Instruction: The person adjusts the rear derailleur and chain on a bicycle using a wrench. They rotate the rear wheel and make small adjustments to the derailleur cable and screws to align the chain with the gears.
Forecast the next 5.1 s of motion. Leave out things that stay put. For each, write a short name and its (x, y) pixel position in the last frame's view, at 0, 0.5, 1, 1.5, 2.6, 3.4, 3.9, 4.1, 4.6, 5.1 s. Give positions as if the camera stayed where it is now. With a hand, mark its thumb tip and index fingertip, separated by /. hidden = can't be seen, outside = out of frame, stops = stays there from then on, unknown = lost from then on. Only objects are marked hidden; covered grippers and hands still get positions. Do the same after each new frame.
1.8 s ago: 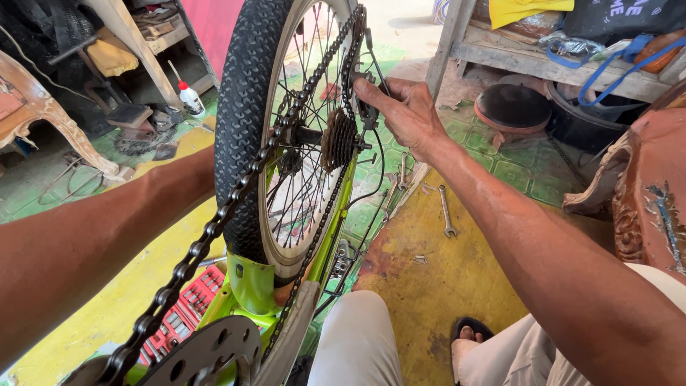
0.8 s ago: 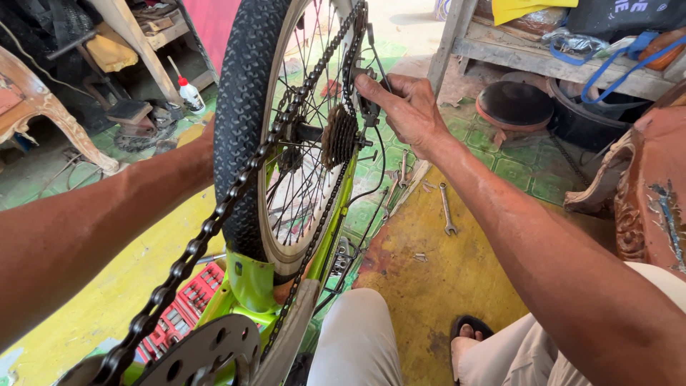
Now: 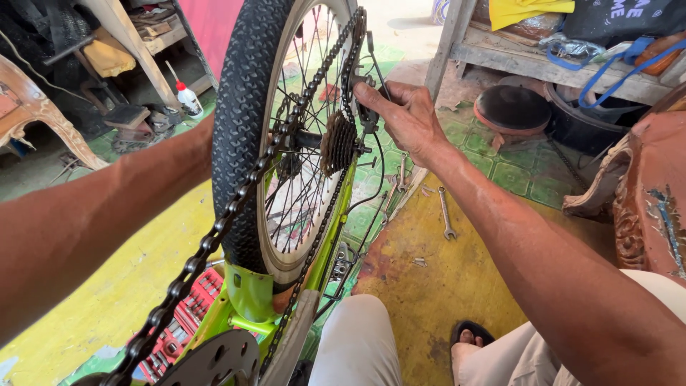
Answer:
dark metal wrench: (379, 74) (382, 80) (403, 117) (370, 206) (374, 179) (371, 207) stops
bicycle rear derailleur: (366, 100) (361, 102) (356, 116) stops
right hand: (360, 92)/(369, 109) (355, 112)/(363, 110) (385, 137)/(389, 133) (371, 187)/(367, 174) (372, 165)/(371, 160) (369, 194)/(370, 173) (366, 190)/(366, 170) (365, 189)/(366, 169) stops

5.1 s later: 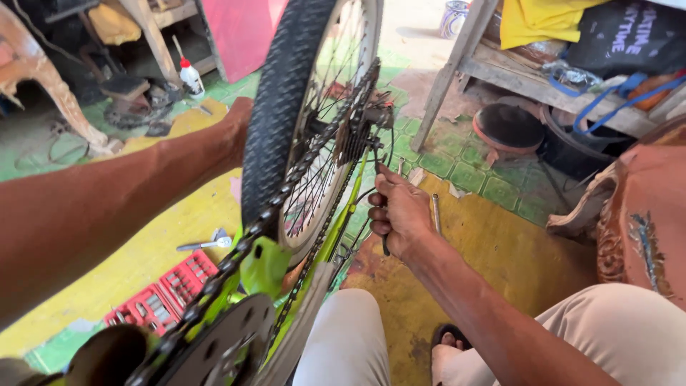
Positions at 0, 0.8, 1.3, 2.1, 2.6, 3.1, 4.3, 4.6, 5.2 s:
dark metal wrench: (381, 199) (382, 185) (382, 185) (384, 188) (382, 185) (382, 190) (389, 181) (387, 182) (381, 196)
left hand: (287, 106)/(298, 114) (272, 115)/(269, 132) (281, 106)/(277, 119) (289, 86)/(283, 92) (304, 84)/(300, 91) (296, 80)/(302, 91) (296, 123)/(281, 126) (297, 125)/(282, 131) (299, 128)/(281, 129)
right hand: (379, 178)/(379, 165) (376, 169)/(377, 154) (376, 169)/(378, 152) (377, 170)/(374, 155) (378, 170)/(378, 153) (378, 172)/(377, 156) (386, 163)/(390, 162) (384, 162)/(381, 158) (378, 182)/(382, 161)

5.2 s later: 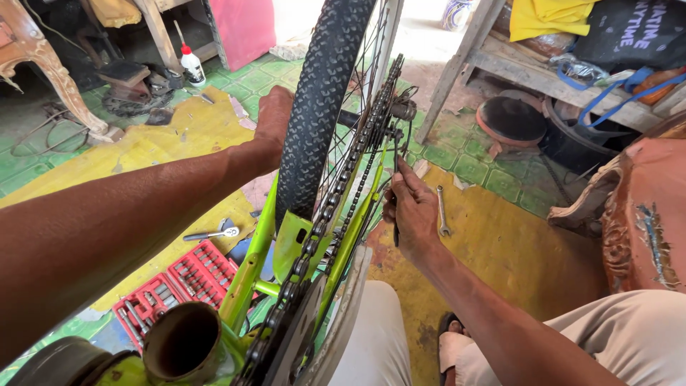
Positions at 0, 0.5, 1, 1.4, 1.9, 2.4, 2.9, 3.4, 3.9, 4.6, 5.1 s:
dark metal wrench: (397, 191) (392, 185) (394, 186) (394, 186) (409, 169) (403, 191) (392, 192) (402, 180) (396, 190) (391, 193) (402, 177)
left hand: (319, 122)/(301, 122) (318, 125)/(295, 117) (319, 121)/(298, 120) (317, 122)/(302, 125) (319, 123)/(300, 125) (318, 126)/(296, 120) (317, 130)/(298, 119) (319, 133)/(295, 116) (317, 125)/(309, 128) (308, 108)/(314, 120) (317, 127)/(309, 133)
right hand: (395, 177)/(397, 157) (392, 177)/(393, 156) (393, 175)/(392, 154) (393, 174)/(393, 154) (403, 150)/(406, 148) (401, 176)/(396, 160) (393, 175)/(391, 158) (398, 161)/(402, 161) (396, 171)/(391, 160) (391, 175)/(387, 161) (400, 160)/(403, 159)

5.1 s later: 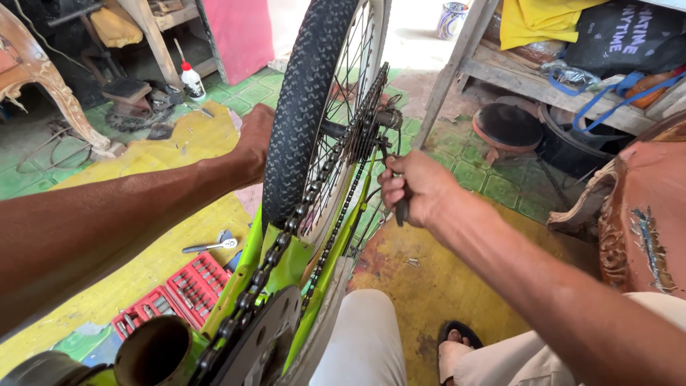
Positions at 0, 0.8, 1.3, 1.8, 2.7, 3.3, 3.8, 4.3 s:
dark metal wrench: (392, 182) (387, 203) (380, 196) (388, 169) (381, 195) (393, 179) (401, 170) (401, 168)
left hand: (306, 135)/(298, 142) (303, 144)/(283, 131) (295, 128)/(294, 131) (302, 136)/(303, 137) (304, 146)/(296, 142) (305, 149)/(300, 145) (298, 129)/(289, 137) (285, 126)/(288, 131)
right hand: (389, 165)/(392, 164) (384, 187)/(385, 169) (380, 185)/(381, 164) (384, 158)/(386, 156) (381, 183)/(382, 161) (388, 163)/(392, 161) (393, 153)/(395, 154) (391, 152)/(395, 150)

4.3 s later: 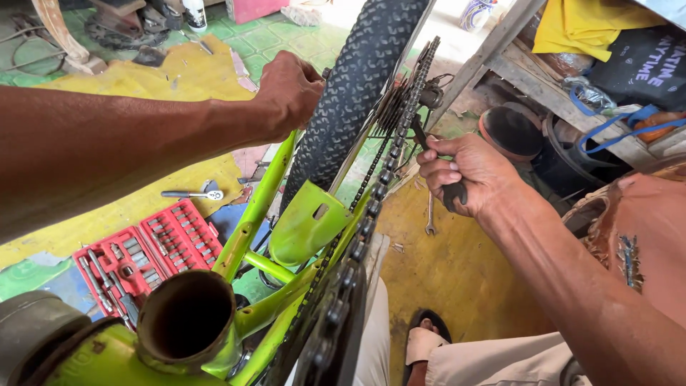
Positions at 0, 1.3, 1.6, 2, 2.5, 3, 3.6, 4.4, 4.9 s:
dark metal wrench: (435, 161) (438, 158) (437, 159) (434, 161) (413, 178) (406, 182) (425, 168) (408, 177) (430, 154)
left hand: (321, 85)/(321, 92) (308, 73)/(318, 82) (310, 80)/(310, 87) (311, 79)/(312, 92) (328, 90)/(322, 94) (331, 89)/(328, 98) (341, 86)/(330, 100) (319, 89)/(315, 107) (322, 85)/(320, 102)
right hand: (429, 141)/(433, 141) (430, 138)/(432, 138) (430, 139)/(433, 138) (427, 142)/(430, 138) (415, 165)/(412, 147) (410, 167)/(411, 147) (423, 148)/(427, 148) (412, 162)/(411, 148) (426, 141)/(429, 137)

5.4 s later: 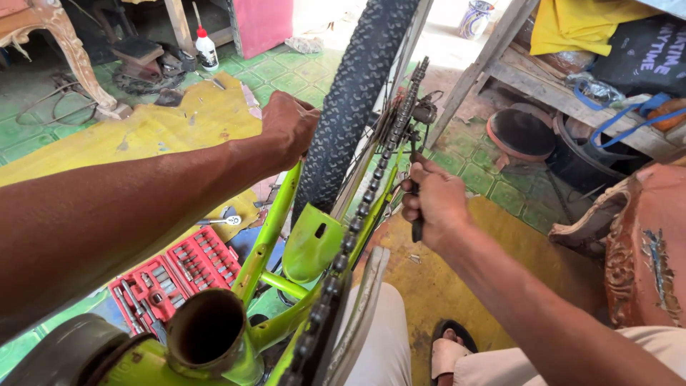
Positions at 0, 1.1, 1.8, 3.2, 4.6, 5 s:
dark metal wrench: (415, 188) (422, 187) (413, 191) (451, 105) (463, 72) (463, 72)
bicycle rear derailleur: (423, 112) (423, 112) (423, 112) (429, 112) (430, 98) (430, 98)
left hand: (314, 115)/(319, 121) (332, 118)/(323, 121) (327, 124)/(324, 129) (325, 128)/(319, 139) (322, 131)/(304, 119) (324, 136)/(321, 128)
right hand: (415, 170)/(411, 163) (424, 166)/(422, 169) (412, 175)/(408, 159) (421, 121)/(432, 108) (427, 84)/(435, 113) (428, 85)/(434, 111)

